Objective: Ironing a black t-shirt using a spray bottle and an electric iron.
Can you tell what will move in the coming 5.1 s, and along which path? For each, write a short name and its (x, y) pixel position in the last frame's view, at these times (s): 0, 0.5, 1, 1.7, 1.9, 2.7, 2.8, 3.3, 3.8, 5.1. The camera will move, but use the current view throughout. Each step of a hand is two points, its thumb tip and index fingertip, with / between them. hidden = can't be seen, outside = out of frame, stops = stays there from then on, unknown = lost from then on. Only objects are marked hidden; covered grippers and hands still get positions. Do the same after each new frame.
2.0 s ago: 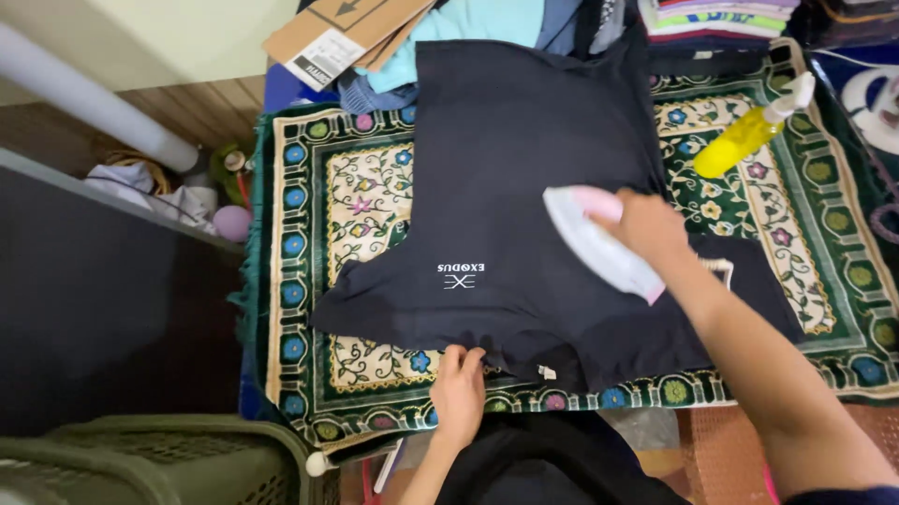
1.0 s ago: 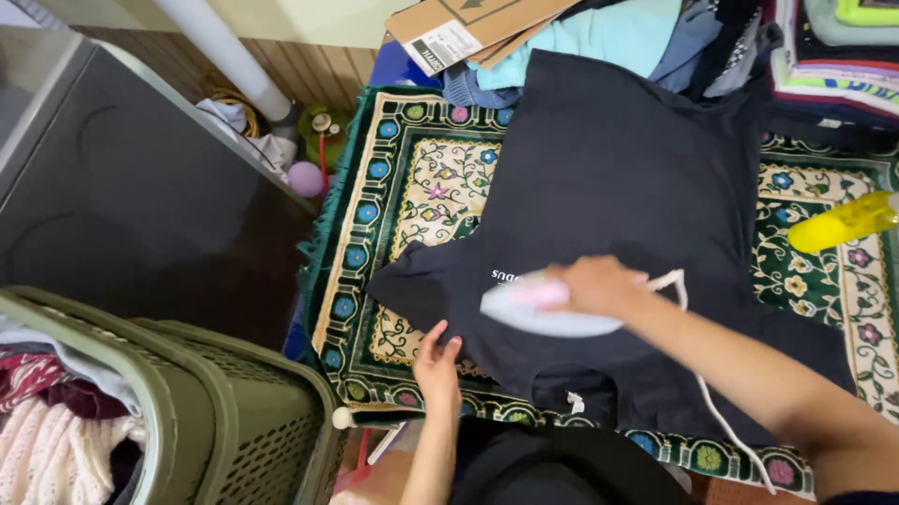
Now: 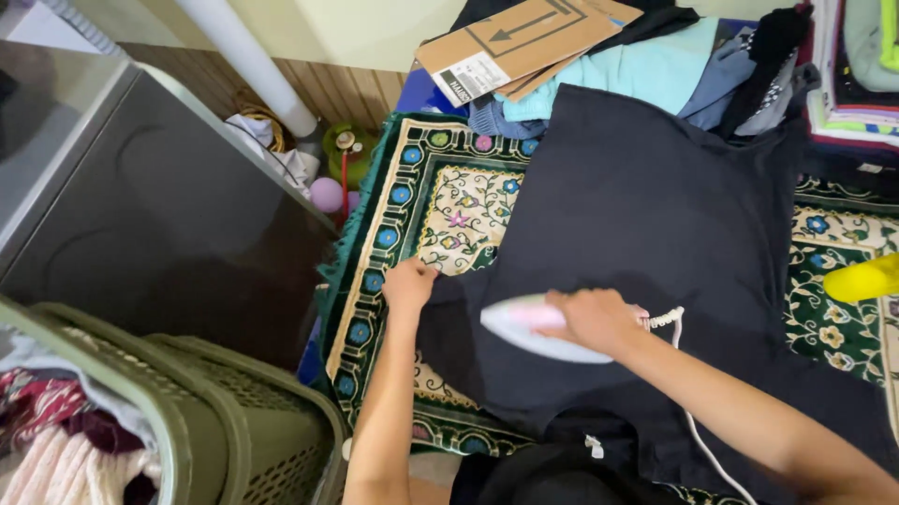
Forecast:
pink and white electric iron: (551, 327) (525, 298) (502, 299) (496, 297) (477, 291) (454, 286) (456, 287) (432, 321) (441, 378) (476, 381)
black t-shirt with white logo: (649, 274) (636, 272) (635, 269) (626, 270) (619, 268) (605, 277) (613, 280) (625, 292) (616, 295) (617, 290)
left hand: (433, 270)/(424, 275) (417, 258)/(413, 262) (436, 277)/(429, 264) (417, 263)/(418, 260) (415, 259)/(410, 263) (378, 319)/(374, 323) (379, 321)/(377, 325) (376, 327)/(372, 316) (376, 323)/(374, 318) (398, 296)/(388, 298)
right hand: (546, 334)/(556, 310) (515, 305)/(537, 290) (500, 305)/(523, 291) (503, 306)/(527, 293) (481, 297)/(505, 285) (449, 274)/(474, 260) (451, 274)/(475, 260) (426, 301)/(450, 285) (453, 362)/(474, 337) (475, 393)/(498, 370)

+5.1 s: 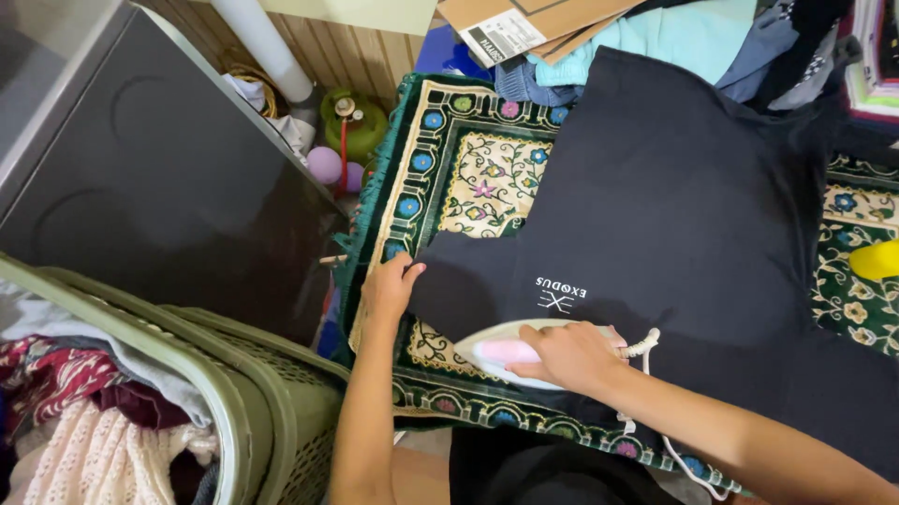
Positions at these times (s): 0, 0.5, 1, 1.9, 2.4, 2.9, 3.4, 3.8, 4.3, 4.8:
pink and white electric iron: (531, 355) (619, 270) (632, 355) outside stops
black t-shirt with white logo: (671, 260) (685, 291) (685, 291) (691, 277) (666, 268) (675, 299) (666, 347) (665, 340) (640, 336) (638, 307)
left hand: (423, 268)/(412, 270) (417, 273)/(405, 276) (412, 286)/(396, 286) (430, 307)/(423, 303) (457, 321)/(421, 301) (499, 406)/(466, 363) (486, 465)/(481, 437) (614, 394)/(618, 371) (528, 253)/(516, 231) (533, 163)/(531, 163)
right hand: (512, 366)/(533, 342) (606, 254)/(638, 249) (638, 349)/(673, 336) outside outside (850, 501)/outside outside (843, 388)/(835, 380) (767, 291)/(783, 286) (777, 209)/(781, 201)

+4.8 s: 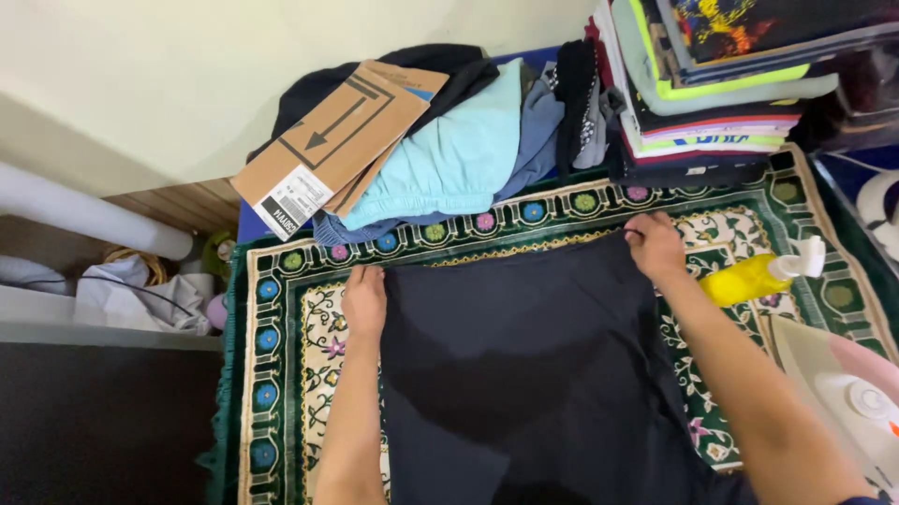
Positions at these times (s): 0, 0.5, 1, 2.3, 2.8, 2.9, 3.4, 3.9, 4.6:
pink and white electric iron: (847, 396) (847, 396) (847, 396) (841, 377) (794, 401) (707, 414) (644, 412) (882, 397) (882, 397)
black t-shirt with white logo: (527, 393) (515, 374) (512, 368) (519, 388) (539, 395) stops
yellow spray bottle: (751, 278) (751, 278) (751, 278) (751, 278) (751, 278) (751, 278) (751, 278) (751, 278) outside
left hand: (383, 274)/(381, 273) (358, 281)/(359, 280) (362, 277)/(350, 272) (744, 454)/(741, 451) (456, 468)/(445, 441) (402, 465)/(375, 448) (404, 464)/(396, 466) (394, 450)/(384, 453) (400, 465)/(395, 457)
right hand: (628, 237)/(629, 227) (639, 219)/(638, 218) (613, 212)/(619, 198) (846, 342)/(857, 338) (789, 368)/(823, 364) (696, 389)/(732, 377) (624, 394)/(662, 384) (777, 293)/(867, 240) (550, 452)/(552, 442)

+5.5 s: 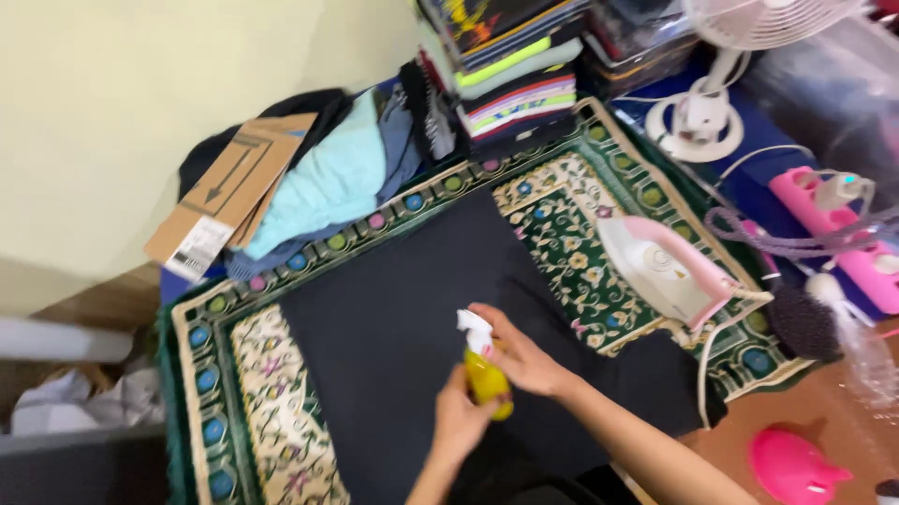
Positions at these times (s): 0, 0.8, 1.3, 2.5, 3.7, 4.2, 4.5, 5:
pink and white electric iron: (664, 269) (629, 274) (655, 267) (655, 267) (635, 271) (535, 296) (538, 313) (538, 392)
black t-shirt with white logo: (442, 358) (442, 358) (457, 353) (459, 340) (472, 329) (472, 329) (472, 329) (454, 333)
yellow spray bottle: (485, 373) (542, 169) stops
left hand: (500, 401)/(482, 371) (507, 241)/(484, 207) (474, 253)/(480, 241) (473, 190)/(466, 188) (465, 209)/(485, 169) (470, 215)/(486, 175) (470, 213)/(488, 179) (482, 211)/(484, 202)
right hand: (486, 349)/(476, 318) (613, 278)/(636, 254) (577, 328)/(583, 320) (599, 376)/(609, 367) (624, 263)/(646, 259) (541, 291)/(550, 283) (538, 297)/(555, 295) (571, 344)/(578, 343)

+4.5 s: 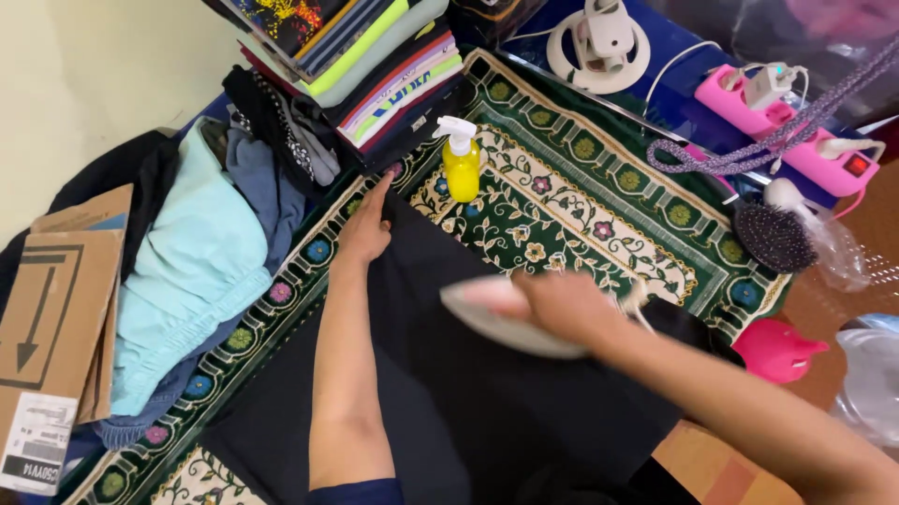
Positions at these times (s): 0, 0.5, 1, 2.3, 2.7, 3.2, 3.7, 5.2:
pink and white electric iron: (513, 316) (544, 401) (544, 401) (571, 390) (628, 387) (609, 382) (582, 333) (528, 304)
black t-shirt with white logo: (449, 386) (429, 396) (432, 382) (433, 391) (452, 391) (448, 384) (445, 371) (420, 358)
left hand: (384, 220)/(389, 170) (398, 209)/(396, 195) (394, 203)/(390, 207) (553, 303)/(544, 303) (560, 293)/(550, 289) (498, 272)/(489, 276) (479, 240)/(469, 219) (379, 191)/(376, 194)
right hand: (509, 305)/(525, 290) (566, 345)/(571, 337) (601, 352)/(616, 345) (570, 410)/(589, 392) (627, 392)/(647, 374) (615, 393)/(631, 372) (576, 338)/(596, 315) (514, 298)/(530, 281)

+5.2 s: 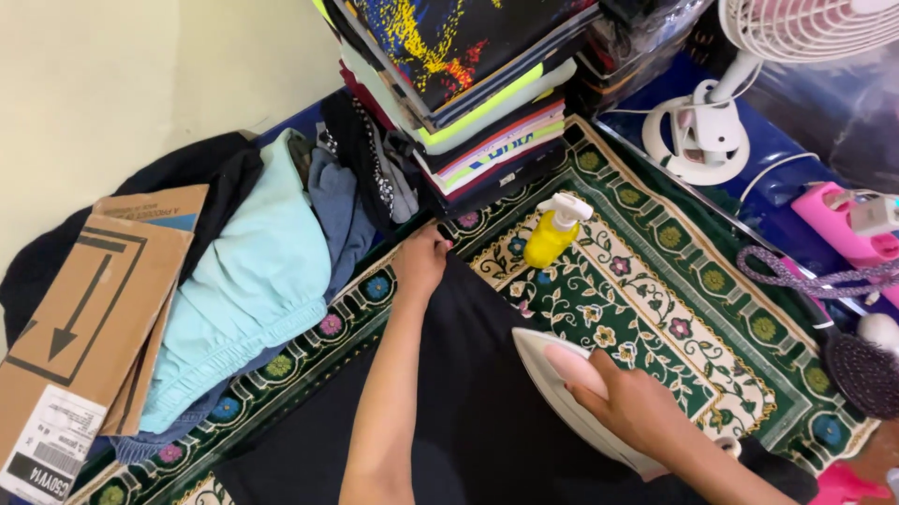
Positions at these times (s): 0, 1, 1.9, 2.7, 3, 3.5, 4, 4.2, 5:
pink and white electric iron: (579, 390) (507, 325) (598, 429) (583, 394) (623, 442) outside outside outside outside
left hand: (447, 242)/(442, 244) (395, 320)/(382, 317) (441, 241)/(434, 244) (437, 238)/(430, 225) (381, 325)/(357, 298) outside outside outside outside
right hand: (574, 388)/(591, 372) (484, 301)/(505, 288) (592, 429)/(621, 414) (569, 372)/(598, 365) (614, 431)/(641, 410) outside outside outside outside

